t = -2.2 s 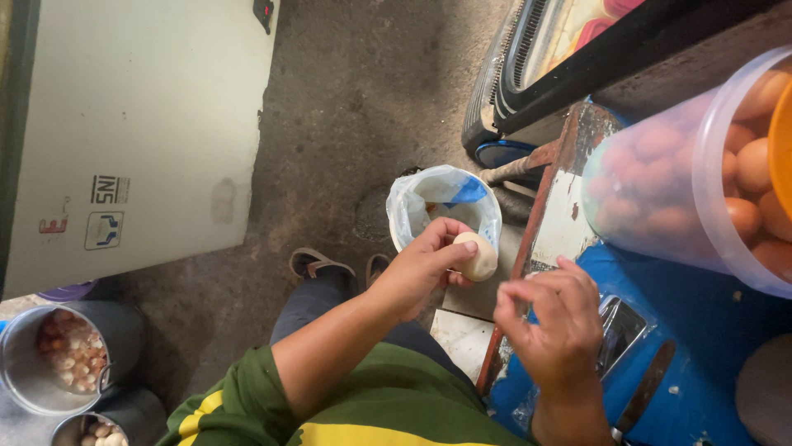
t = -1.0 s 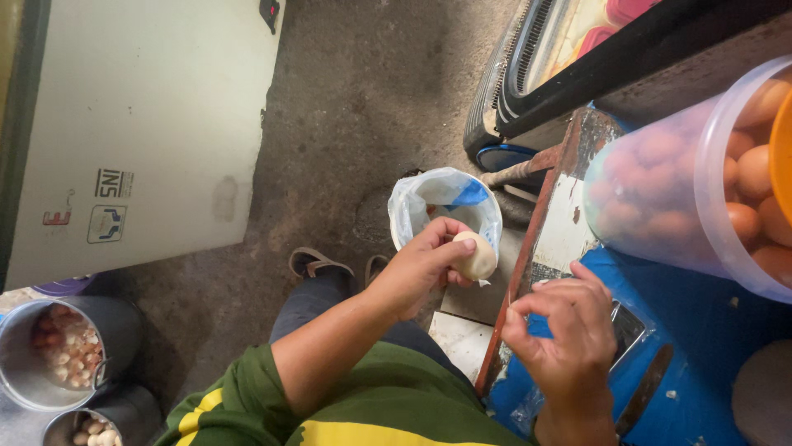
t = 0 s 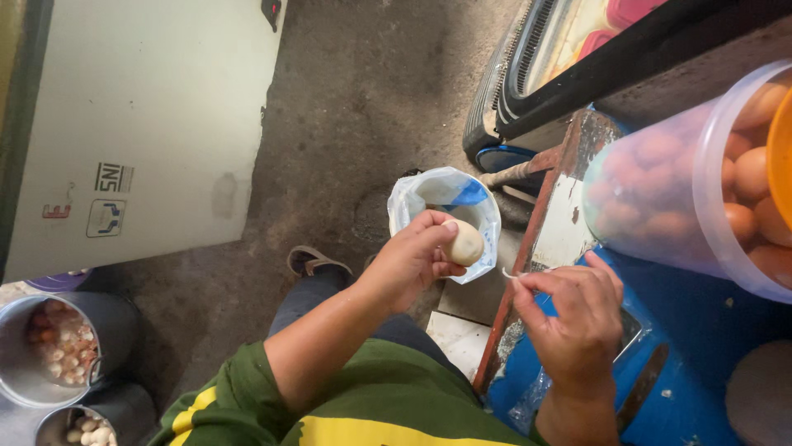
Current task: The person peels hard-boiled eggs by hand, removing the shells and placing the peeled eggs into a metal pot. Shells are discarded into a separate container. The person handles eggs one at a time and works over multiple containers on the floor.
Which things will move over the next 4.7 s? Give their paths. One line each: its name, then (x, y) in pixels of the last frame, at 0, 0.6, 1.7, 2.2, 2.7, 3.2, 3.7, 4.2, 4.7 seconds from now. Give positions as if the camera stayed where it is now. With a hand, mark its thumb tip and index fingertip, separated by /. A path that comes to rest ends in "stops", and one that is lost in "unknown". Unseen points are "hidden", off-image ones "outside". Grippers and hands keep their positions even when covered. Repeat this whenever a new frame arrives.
peeled white egg: (463, 243) (453, 252) (372, 278) (273, 204) (203, 193) (178, 191) (264, 211) (357, 250) (306, 287)
left hand: (450, 224)/(456, 227) (442, 232)/(451, 232) (349, 260)/(388, 232) (240, 176)/(308, 159) (180, 169)/(227, 156) (148, 172)/(196, 154) (242, 196)/(284, 175) (342, 245)/(382, 211) (280, 281)/(321, 242)
right hand: (514, 282)/(531, 284) (538, 280)/(533, 273) (423, 305)/(420, 278) (357, 268)/(339, 250) (237, 237)/(211, 214) (174, 258)/(128, 232) (266, 276)/(248, 258) (371, 343)/(390, 339) (311, 345)/(300, 345)

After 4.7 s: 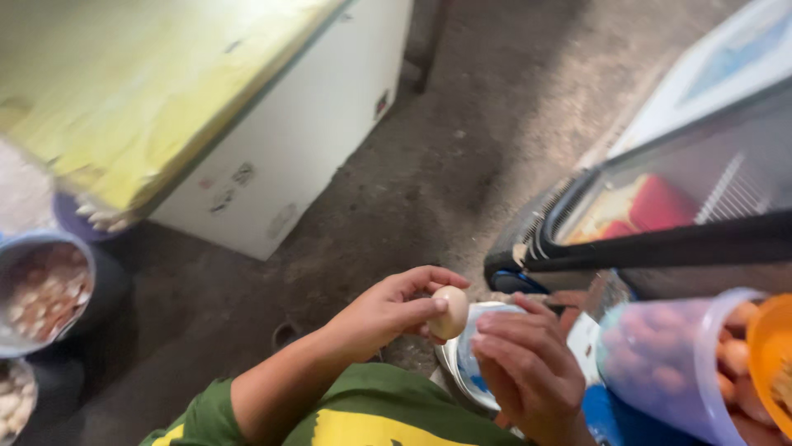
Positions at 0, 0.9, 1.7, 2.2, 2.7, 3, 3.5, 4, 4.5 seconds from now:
peeled white egg: (448, 312) outside outside outside outside outside outside outside (46, 168)
left hand: (442, 301)/(461, 287) outside outside outside outside outside outside outside (41, 161)/(58, 167)
right hand: (473, 346)/(482, 340) outside outside outside outside outside outside outside outside

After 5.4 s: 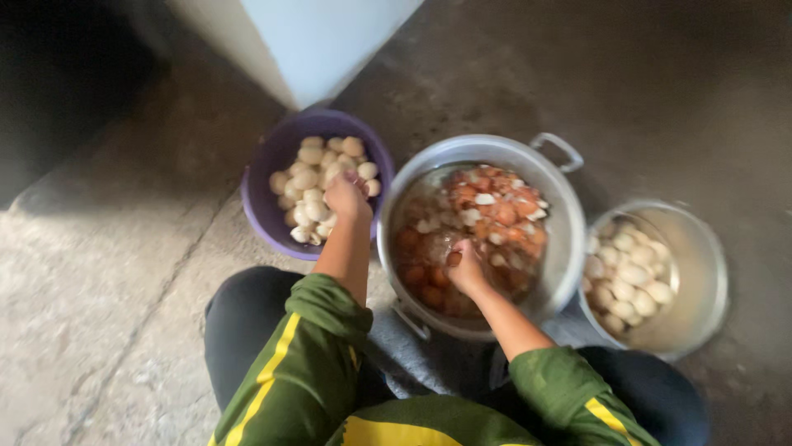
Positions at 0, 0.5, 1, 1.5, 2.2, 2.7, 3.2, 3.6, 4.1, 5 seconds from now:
brown hard-boiled egg: hidden hidden (467, 268) (487, 274) (499, 260) (492, 245) (503, 245) (512, 246) stops
left hand: (346, 165)/(351, 164) (356, 203)/(360, 203) (389, 244)/(391, 234) (477, 220)/(484, 218) (497, 258)/(505, 236) (490, 257)/(500, 224) (500, 254)/(508, 227) (507, 252)/(515, 227) (511, 256)/(517, 229) (518, 275)/(517, 232)
right hand: (443, 260)/(454, 239) (441, 282)/(445, 261) (449, 281)/(465, 272) (474, 285)/(481, 278) (486, 279)/(516, 242) (497, 265)/(512, 244) (508, 267)/(523, 263) (516, 269)/(532, 253) (514, 273)/(532, 258) (528, 266)/(533, 243)

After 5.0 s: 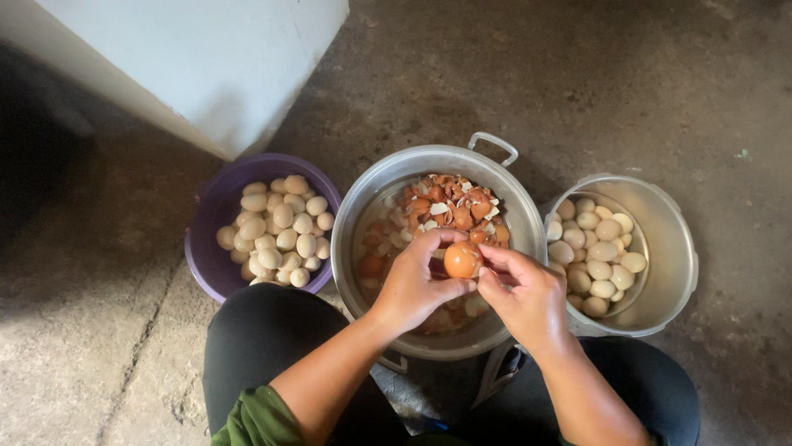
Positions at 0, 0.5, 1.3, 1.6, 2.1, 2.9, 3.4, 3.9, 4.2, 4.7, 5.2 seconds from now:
left hand: (472, 286)/(462, 240) (474, 284)/(468, 242) (470, 290)/(457, 247) (478, 297)/(471, 249) (475, 292)/(466, 247) (464, 275)/(466, 237) (456, 260)/(467, 231) (470, 278)/(468, 236) (473, 288)/(471, 240) stops
right hand: (483, 272)/(484, 247) (499, 260)/(495, 243) (486, 267)/(488, 257) (507, 251)/(508, 243) (482, 276)/(479, 249) (499, 264)/(485, 236) (492, 267)/(485, 244) (499, 263)/(493, 253) (494, 267)/(496, 250) (498, 261)/(504, 252) (498, 267)/(497, 238)

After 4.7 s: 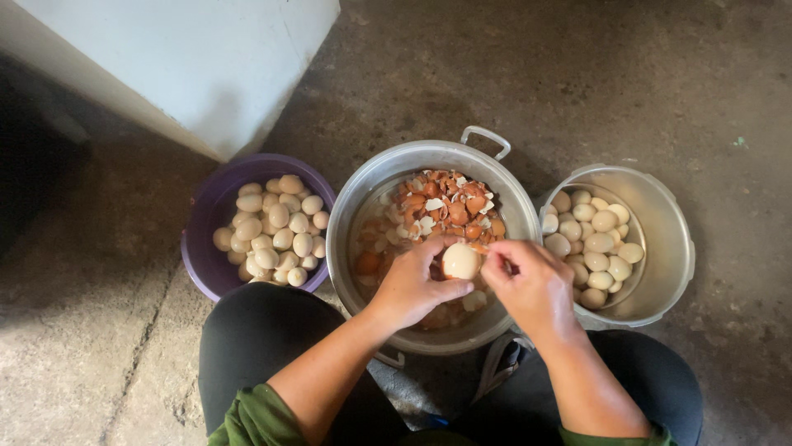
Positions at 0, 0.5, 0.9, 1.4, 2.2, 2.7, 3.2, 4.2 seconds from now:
brown hard-boiled egg: (460, 260) (463, 258) (461, 255) (450, 257) (406, 255) (395, 268) (408, 267) (555, 246)
left hand: (468, 290)/(458, 242) (470, 285)/(466, 237) (467, 282)/(463, 237) (470, 282)/(463, 239) (411, 235)/(413, 234) (399, 247)/(405, 249) (405, 248)/(411, 247) (399, 259)/(390, 256)
right hand: (492, 254)/(497, 245) (492, 260)/(491, 231) (483, 272)/(477, 239) (489, 261)/(490, 244) (458, 264)/(456, 268) (426, 256)/(423, 259) (429, 245)/(420, 250) (561, 255)/(539, 250)

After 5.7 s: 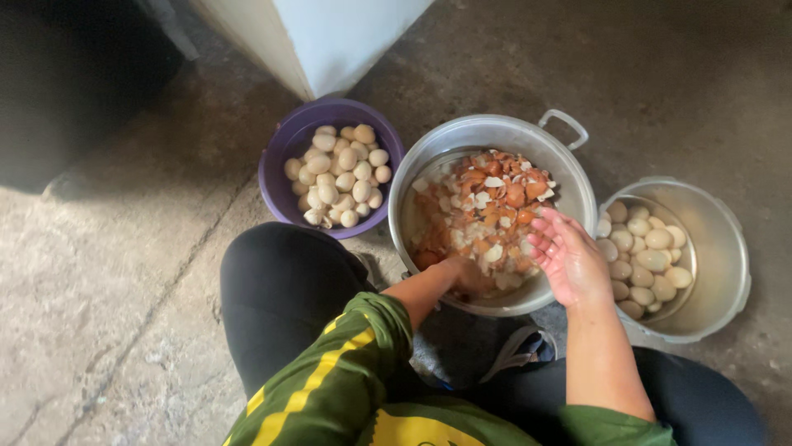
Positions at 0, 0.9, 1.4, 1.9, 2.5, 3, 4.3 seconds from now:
left hand: (475, 297)/(483, 291) (519, 235)/(531, 195) (513, 236)/(527, 199) (519, 236)/(533, 199) (530, 244)/(534, 204) (524, 241)/(536, 197) (526, 240)/(528, 206)
right hand: (559, 221)/(548, 214) (532, 233)/(543, 211) (534, 231)/(537, 218) (538, 229)/(548, 221) (558, 222)/(568, 214) (525, 238)/(532, 218) (534, 234)/(537, 209)

